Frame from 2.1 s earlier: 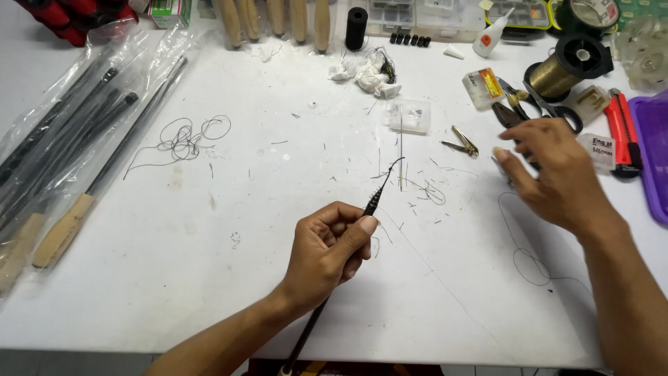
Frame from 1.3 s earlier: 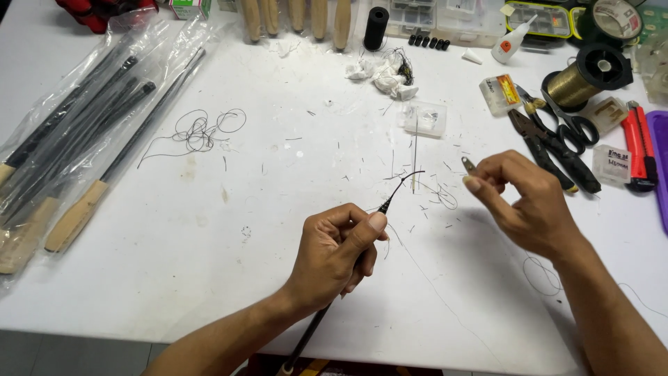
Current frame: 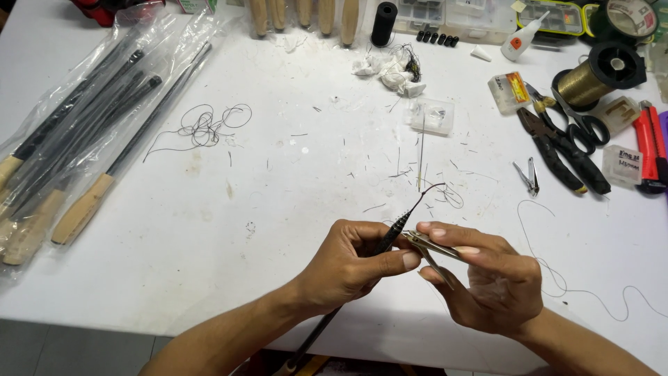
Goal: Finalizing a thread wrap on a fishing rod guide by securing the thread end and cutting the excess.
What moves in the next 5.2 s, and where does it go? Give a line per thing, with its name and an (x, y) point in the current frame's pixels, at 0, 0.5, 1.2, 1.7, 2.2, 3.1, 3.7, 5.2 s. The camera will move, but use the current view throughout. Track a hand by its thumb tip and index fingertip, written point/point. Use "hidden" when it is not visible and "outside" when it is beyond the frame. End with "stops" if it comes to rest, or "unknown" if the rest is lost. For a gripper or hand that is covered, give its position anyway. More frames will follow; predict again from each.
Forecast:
black telescopic fishing rod: (372, 257) (371, 256) (372, 257) (368, 258) (365, 256) (367, 261) (382, 285) (382, 279)
gold nail clipper: (431, 251) (429, 250) (427, 250) (479, 185) (492, 153) stops
thin gold wrapping thread: (434, 290) hidden hidden (437, 299) (438, 303) (434, 245) (432, 257) (427, 251)
left hand: (416, 256)/(421, 255) (414, 257)/(419, 259) (416, 259)/(423, 258) (416, 256)/(415, 262) (408, 246)/(408, 248) (398, 245)/(386, 246) (417, 265)/(394, 231) (405, 240)/(422, 249)
right hand: (431, 274)/(472, 253) (430, 273)/(470, 253) (432, 273)/(464, 253) (480, 196)/(513, 158) (483, 139)/(506, 137) (464, 259)/(461, 259) (442, 266)/(446, 270) (435, 267)/(433, 221)

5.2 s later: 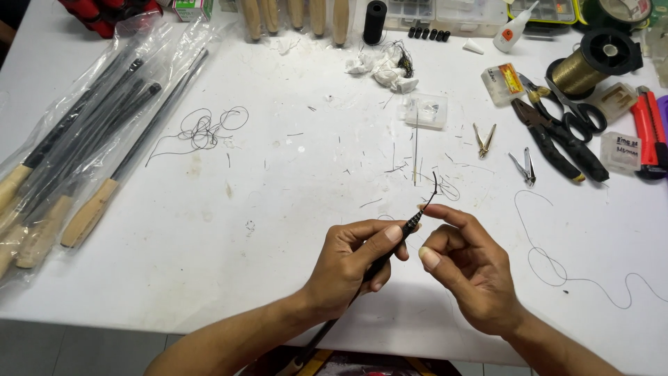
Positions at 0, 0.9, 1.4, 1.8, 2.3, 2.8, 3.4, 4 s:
black telescopic fishing rod: (375, 268) (378, 272) (377, 274) (380, 277) (382, 279) (386, 274) (384, 269) (386, 279)
thin gold wrapping thread: (420, 240) (426, 248) (422, 240) (422, 242) hidden hidden hidden (433, 241)
left hand: (396, 229)/(414, 238) (404, 231)/(421, 246) (403, 231)/(422, 245) (405, 236)/(422, 252) (398, 241)/(413, 234) (421, 245)/(422, 240) (412, 226)/(415, 228) (406, 239)/(404, 238)
right hand: (428, 255)/(424, 210) (424, 270)/(411, 213) (428, 250)/(409, 226) (428, 250)/(414, 231) (427, 245)/(422, 234) (429, 240)/(428, 232) (427, 234)/(426, 222) (445, 248)/(442, 246)

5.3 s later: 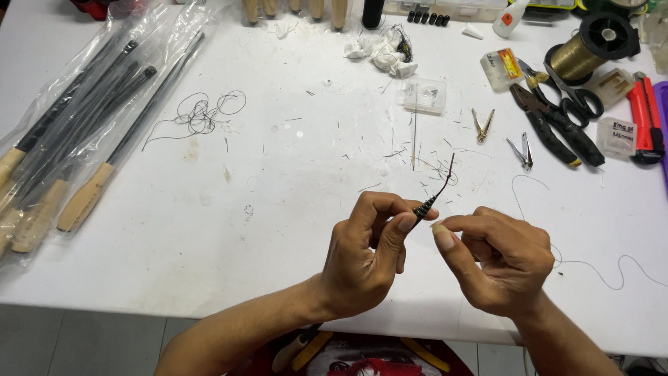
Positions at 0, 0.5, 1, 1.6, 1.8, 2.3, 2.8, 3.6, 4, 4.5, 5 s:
black telescopic fishing rod: (383, 258) (384, 259) (388, 262) (385, 263) (388, 263) (394, 259) (393, 260) (369, 234) (370, 235) stops
thin gold wrapping thread: (431, 222) (431, 223) (429, 228) (429, 225) hidden hidden hidden (434, 207) (433, 207) (433, 210) (433, 212)
left hand: (408, 219)/(404, 219) (407, 215)/(407, 215) (412, 219)/(410, 216) (410, 220)/(406, 219) (413, 220)/(410, 222) (412, 218)/(397, 208) (428, 235)/(427, 216) (392, 218)/(394, 190) (386, 212)/(400, 191) (394, 220)/(407, 203) (389, 215)/(416, 199)
right hand: (440, 229)/(443, 231) (439, 226)/(441, 230) (439, 235)/(436, 234) (436, 229)/(435, 229) (436, 230)/(434, 226) (436, 227)/(435, 228) (441, 220)/(436, 220) (467, 216)/(464, 227) (465, 214)/(463, 224) (463, 217)/(461, 227) (460, 217)/(459, 227)

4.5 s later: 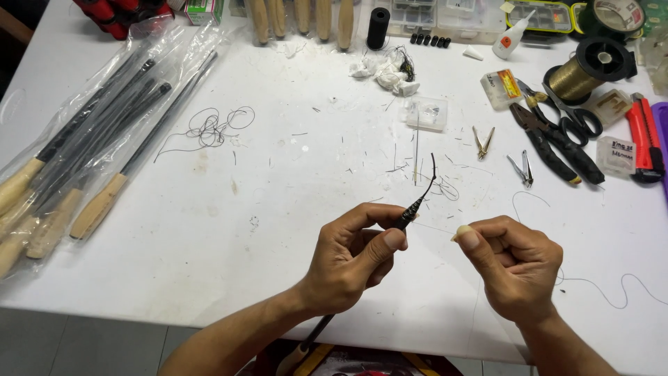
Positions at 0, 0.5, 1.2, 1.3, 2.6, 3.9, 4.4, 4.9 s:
left hand: (396, 236)/(409, 220) (391, 231)/(418, 216) (402, 240)/(397, 232) (400, 238)/(411, 236) (390, 227)/(403, 261) (392, 232)/(409, 251) (392, 230)/(408, 249) (394, 233)/(410, 239)

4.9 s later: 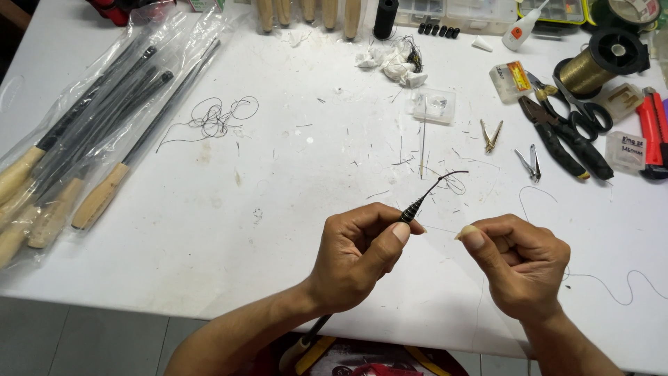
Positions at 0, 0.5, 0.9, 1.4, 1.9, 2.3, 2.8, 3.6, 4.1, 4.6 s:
black telescopic fishing rod: (377, 257) (376, 257) (374, 257) (372, 255) (366, 252) (376, 255) (382, 257) (384, 271) (399, 278) (407, 275)
thin gold wrapping thread: (440, 229) (443, 228) (445, 227) (445, 226) (448, 217) hidden hidden hidden hidden hidden
left hand: (403, 228)/(419, 234) (400, 226)/(419, 233) (397, 226)/(422, 227) (396, 224)/(420, 223) (390, 218)/(406, 207) (411, 232)/(418, 207) (421, 236)/(419, 208) (419, 240)/(438, 224) (436, 259)/(441, 235) (440, 237)/(439, 235)
right hand: (470, 232)/(467, 238) (473, 231)/(470, 237) (477, 230)/(473, 235) (479, 230)/(475, 235) (485, 221)/(487, 229) (464, 231)/(459, 179) (438, 250)/(423, 217) (462, 242)/(444, 202) (457, 244)/(463, 238) (457, 240)/(456, 229)

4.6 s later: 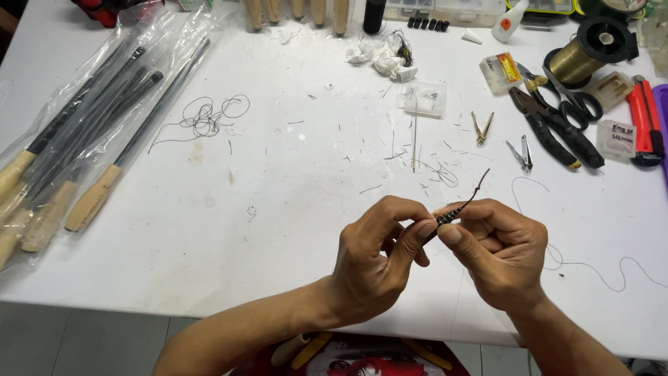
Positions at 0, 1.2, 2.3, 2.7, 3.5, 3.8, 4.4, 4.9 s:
black telescopic fishing rod: (396, 266) (386, 240) stops
left hand: (426, 227)/(425, 225) (407, 191)/(414, 196) (406, 197)/(410, 202) (398, 196)/(402, 201) (405, 195)/(409, 200) stops
right hand: (445, 231)/(444, 220) (447, 205)/(442, 212) (445, 210)/(440, 215) (441, 207)/(436, 210) stops

